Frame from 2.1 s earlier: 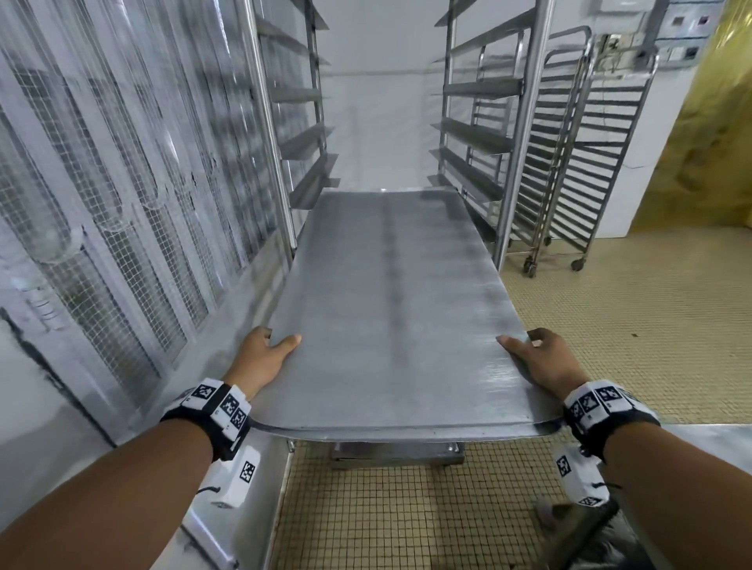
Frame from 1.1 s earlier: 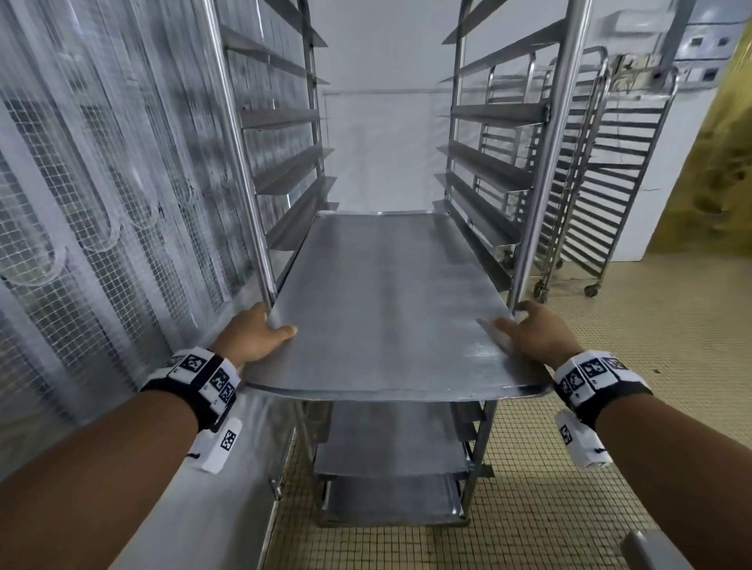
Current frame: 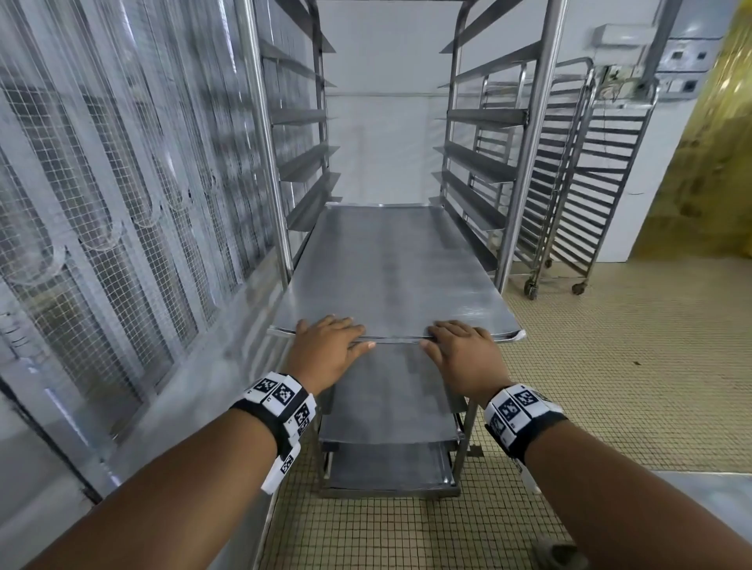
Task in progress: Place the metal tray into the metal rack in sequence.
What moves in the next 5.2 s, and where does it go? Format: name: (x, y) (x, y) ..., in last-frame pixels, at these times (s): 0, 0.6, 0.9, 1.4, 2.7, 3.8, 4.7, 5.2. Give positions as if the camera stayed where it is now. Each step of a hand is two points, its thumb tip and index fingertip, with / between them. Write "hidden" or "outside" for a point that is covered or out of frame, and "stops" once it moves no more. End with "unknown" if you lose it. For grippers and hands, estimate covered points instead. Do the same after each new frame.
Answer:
stack of flat metal trays: (391, 261) (389, 240) (389, 228) (389, 214) (387, 219) hidden hidden hidden
left hand: (377, 343)/(364, 328) (368, 315)/(352, 308) (370, 295)/(355, 292) (370, 276)/(355, 273) (465, 336)/(456, 341) outside outside outside
right hand: (424, 343)/(429, 332) (424, 320)/(436, 309) (422, 299)/(434, 292) (417, 277)/(428, 273) (486, 361)/(493, 366) unknown

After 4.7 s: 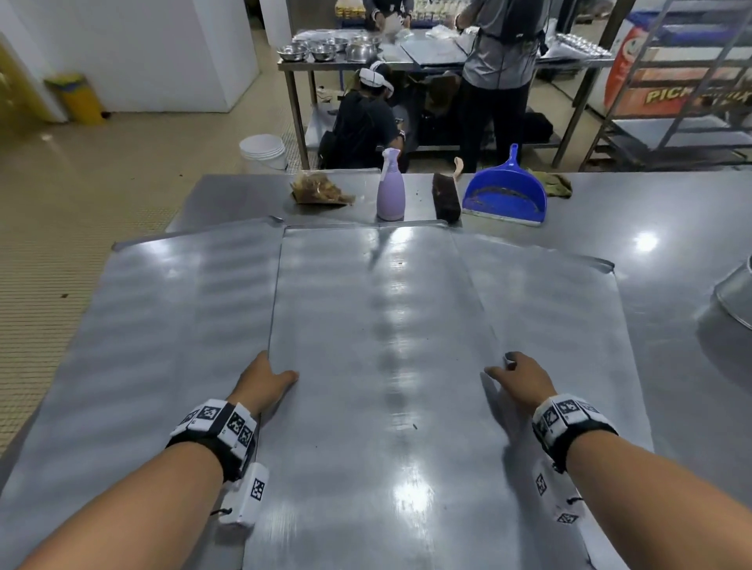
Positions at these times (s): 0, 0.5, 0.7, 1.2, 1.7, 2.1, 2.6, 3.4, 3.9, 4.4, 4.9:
flat metal tray: (385, 370) (402, 368) (433, 364) (513, 367) (517, 369) (516, 370) (583, 376) (622, 389) (637, 411) (665, 433) (696, 451)
flat metal tray: (558, 353) (558, 353) (558, 353) (558, 353) (558, 353) (558, 353) (558, 353) (558, 353) (558, 353) (561, 551) hidden
left hand: (295, 373)/(284, 362) (309, 361)/(295, 345) (342, 354)/(328, 337) (430, 334)/(416, 317) (418, 341)/(409, 340) (420, 345)/(403, 334) (482, 368)/(462, 371) (513, 449)/(491, 452) (545, 535)/(494, 488) outside outside
right hand: (488, 370)/(507, 360) (502, 377)/(513, 361) (541, 390)/(554, 372) (629, 420)/(647, 409) (633, 423)/(638, 409) (637, 429)/(638, 419) (710, 418)/(708, 411) outside outside outside outside

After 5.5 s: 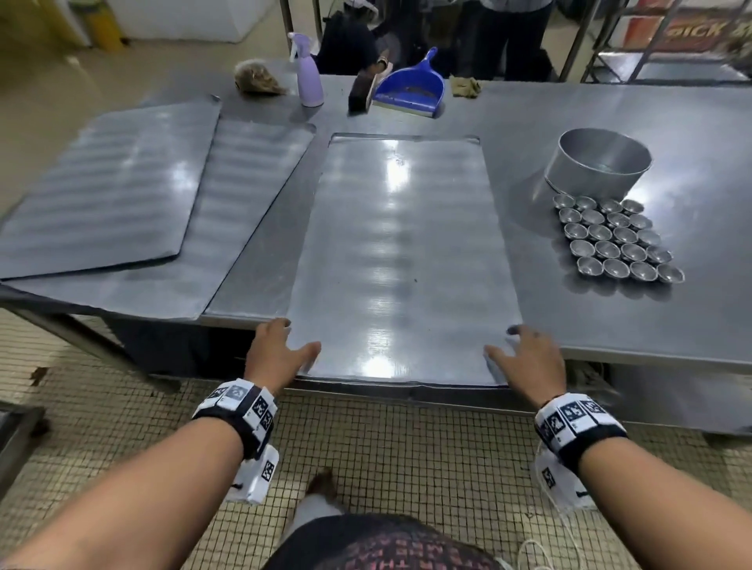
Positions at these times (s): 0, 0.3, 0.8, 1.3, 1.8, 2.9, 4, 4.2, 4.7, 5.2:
flat metal tray: (405, 241) (407, 245) (410, 263) (407, 273) (407, 274) (398, 284) outside outside outside outside
left hand: (321, 343)/(295, 325) (316, 351)/(301, 337) (309, 397)/(287, 361) (317, 376)/(289, 355) (307, 337)/(293, 343) (279, 359)/(272, 366) outside outside outside outside
right hand: (483, 348)/(504, 336) (492, 354)/(518, 336) (503, 389)/(533, 357) (500, 373)/(525, 358) (510, 349)/(520, 352) (522, 350)/(525, 356) outside outside outside outside

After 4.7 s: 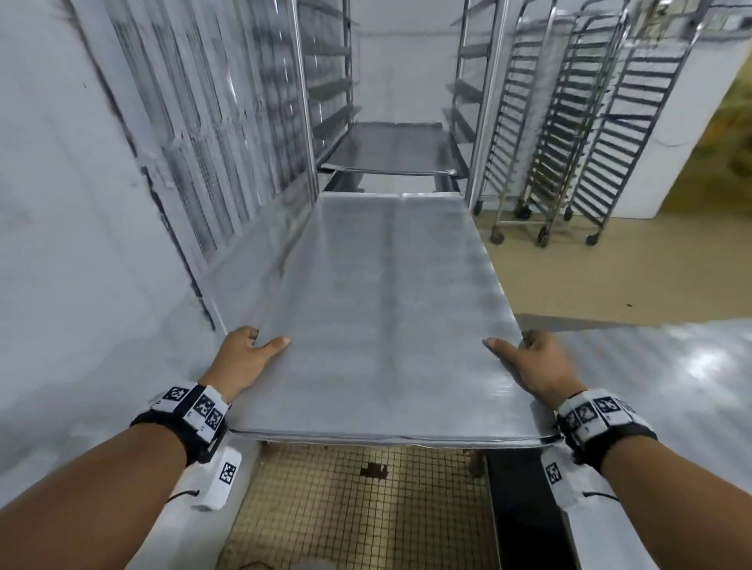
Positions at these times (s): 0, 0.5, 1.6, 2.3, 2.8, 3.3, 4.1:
flat metal tray: (391, 294) (395, 266) (379, 219) (391, 199) (390, 196) (384, 186) (388, 182)
left hand: (287, 336)/(264, 346) (303, 302)/(286, 312) (317, 243)/(302, 242) (337, 213)/(331, 218) (348, 215)/(335, 205) (365, 238)/(364, 235) (373, 225)/(365, 221)
right hand: (486, 337)/(513, 353) (475, 301)/(503, 312) (435, 247)/(448, 259) (440, 215)/(451, 226) (433, 216)/(449, 212) (393, 240)/(399, 237) (398, 222)/(409, 219)

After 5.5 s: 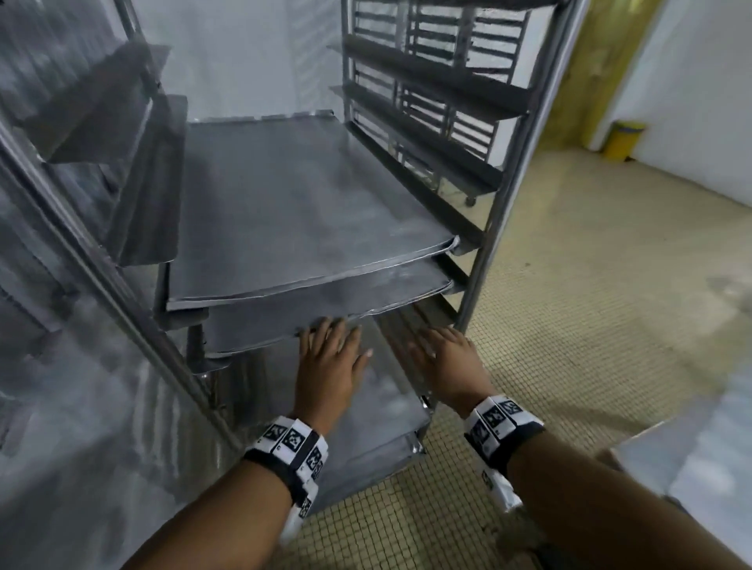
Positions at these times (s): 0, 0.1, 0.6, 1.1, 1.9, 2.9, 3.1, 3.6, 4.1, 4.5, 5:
flat metal tray: (723, 470) (723, 470) (723, 470) outside outside outside outside outside outside outside outside
left hand: (364, 350)/(354, 333) (398, 356)/(387, 345) (662, 502)/(644, 475) (746, 510)/(704, 458) outside/(749, 418) outside outside outside outside outside outside
right hand: (409, 345)/(414, 334) (453, 368)/(457, 363) outside outside outside outside outside outside outside outside outside

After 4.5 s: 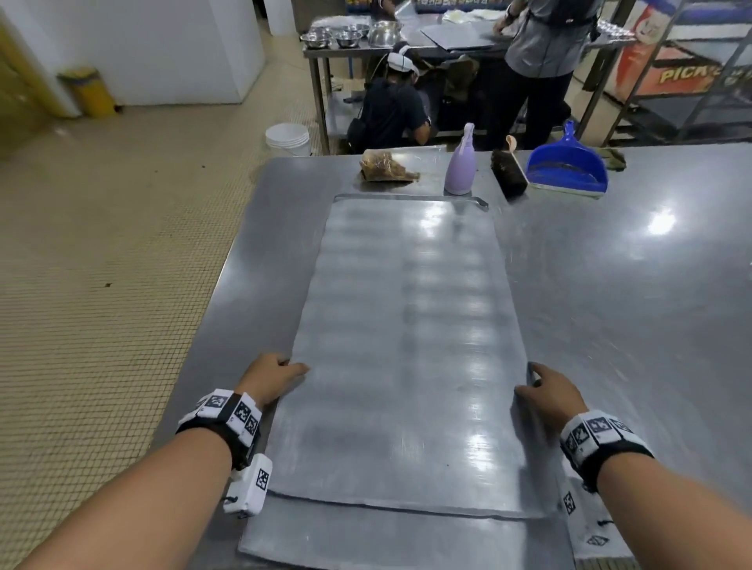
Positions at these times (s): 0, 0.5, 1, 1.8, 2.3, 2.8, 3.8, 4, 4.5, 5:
flat metal tray: (409, 327) (418, 344) (400, 379) (380, 494) (404, 482) outside (488, 542) (477, 538) (408, 498) outside
left hand: (310, 365)/(297, 376) (302, 406)/(282, 418) (360, 560)/(335, 493) outside outside/(253, 567) outside outside outside outside outside
right hand: (519, 390)/(524, 374) (536, 433)/(537, 426) (445, 531)/(464, 496) outside outside outside (641, 557)/outside (627, 545)/(631, 548) (548, 438)/(546, 428) (430, 440)/(418, 411)

